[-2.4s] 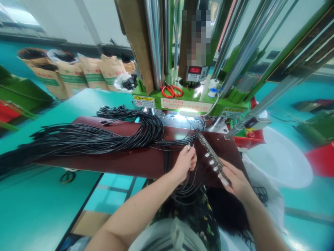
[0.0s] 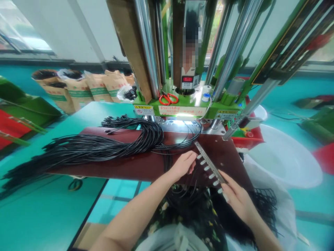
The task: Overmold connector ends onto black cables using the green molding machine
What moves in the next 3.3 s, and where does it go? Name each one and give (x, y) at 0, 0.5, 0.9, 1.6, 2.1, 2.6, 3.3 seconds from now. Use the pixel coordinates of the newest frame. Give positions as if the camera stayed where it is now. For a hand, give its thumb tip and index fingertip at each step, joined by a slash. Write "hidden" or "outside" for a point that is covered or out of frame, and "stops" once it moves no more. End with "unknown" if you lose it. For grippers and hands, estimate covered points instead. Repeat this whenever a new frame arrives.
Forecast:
metal connector fixture bar: (210, 163) (215, 162) (216, 162) (209, 153) stops
small bunch of black cables with metal plugs: (184, 194) (184, 190) (185, 187) (186, 186) stops
small bunch of black cables with molded ends: (184, 143) (184, 143) (184, 143) (184, 143) (184, 143) (188, 137) (188, 138)
left hand: (198, 154)/(199, 161) (200, 164)/(201, 164) (198, 163)/(200, 160) (176, 150)/(178, 151) (182, 135)/(182, 134) (182, 136)/(182, 139) (183, 138)/(183, 140)
right hand: (223, 184)/(218, 171) (230, 183)/(224, 172) (231, 181)/(226, 174) (218, 159)/(216, 159) (226, 156)/(222, 155) stops

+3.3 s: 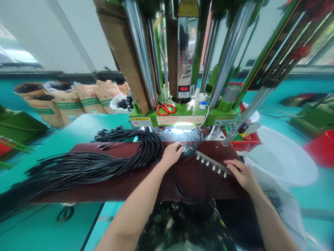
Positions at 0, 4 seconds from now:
small bunch of black cables with molded ends: (190, 149) (183, 128)
left hand: (183, 148)/(184, 149) (195, 125)/(197, 126)

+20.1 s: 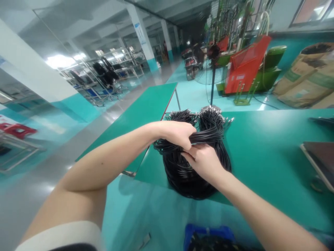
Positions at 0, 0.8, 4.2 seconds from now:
thick bundle of black cables: (194, 138) (190, 109) hidden
left hand: (186, 149)/(190, 146) (179, 111)/(178, 113) (299, 179)/(294, 180)
right hand: (184, 152)/(184, 153) (180, 186)/(183, 169) unknown

